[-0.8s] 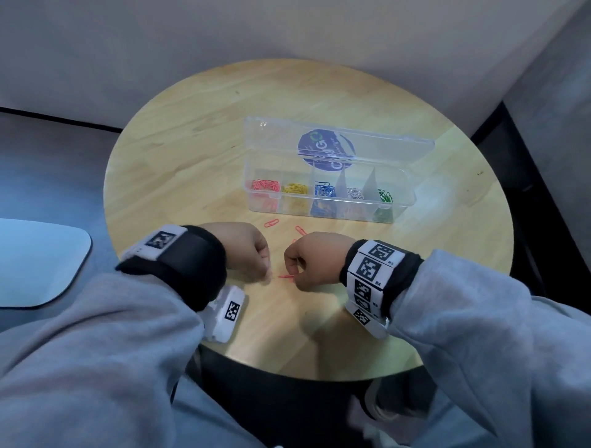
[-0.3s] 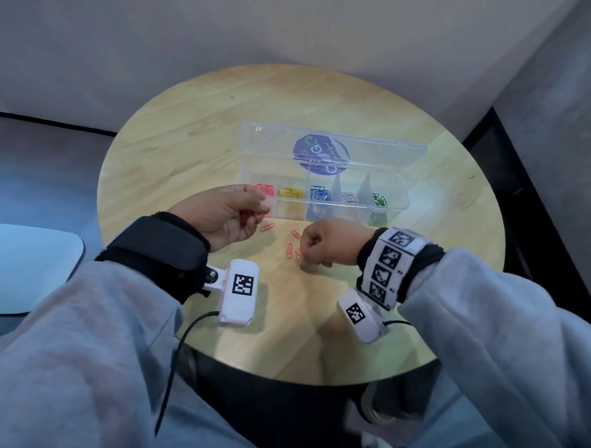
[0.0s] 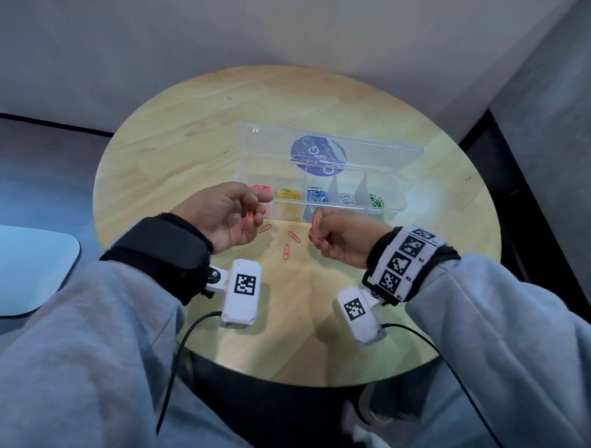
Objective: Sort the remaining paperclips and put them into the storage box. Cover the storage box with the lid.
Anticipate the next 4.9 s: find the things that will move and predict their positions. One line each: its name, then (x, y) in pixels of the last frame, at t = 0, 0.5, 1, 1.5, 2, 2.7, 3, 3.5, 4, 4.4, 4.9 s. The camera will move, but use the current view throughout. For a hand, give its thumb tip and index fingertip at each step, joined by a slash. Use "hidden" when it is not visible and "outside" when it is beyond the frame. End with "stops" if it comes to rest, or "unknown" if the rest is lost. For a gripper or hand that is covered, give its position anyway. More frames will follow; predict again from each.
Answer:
red paperclip: (264, 228) (264, 228) (269, 232) (273, 235) (278, 239) hidden hidden hidden hidden hidden hidden
red paperclip: (295, 236) (295, 236) (295, 236) (294, 247) (312, 245) hidden hidden hidden hidden hidden hidden
red paperclip: (286, 251) (286, 251) (286, 251) (286, 251) (286, 251) (286, 251) (286, 251) (267, 198) (247, 146) hidden hidden
red paperclip: hidden (303, 267) (303, 267) (303, 267) (303, 267) (303, 267) (303, 267) (303, 269) (271, 169) hidden hidden
small bunch of red paperclips: (316, 224) (331, 243) hidden hidden hidden hidden hidden hidden hidden hidden hidden
small bunch of red paperclips: (248, 220) hidden hidden hidden hidden hidden hidden hidden hidden (249, 170) hidden
left hand: (255, 203)/(271, 198) (257, 225)/(260, 224) (264, 230)/(263, 233) (263, 236)/(265, 237) (285, 238)/(278, 231) (290, 237)/(283, 239) (288, 263)/(282, 254) (288, 258)/(276, 255) (256, 168)/(246, 170) (245, 154)/(257, 147) (240, 121)/(248, 111)
right hand: (317, 238)/(321, 228) (325, 231)/(318, 231) (293, 241)/(298, 237) (303, 239)/(296, 241) (316, 249)/(320, 243) (319, 245)/(319, 245) (303, 268)/(307, 262) (304, 269)/(310, 266) (272, 177)/(282, 176) (276, 178)/(270, 178) (353, 119)/(340, 116)

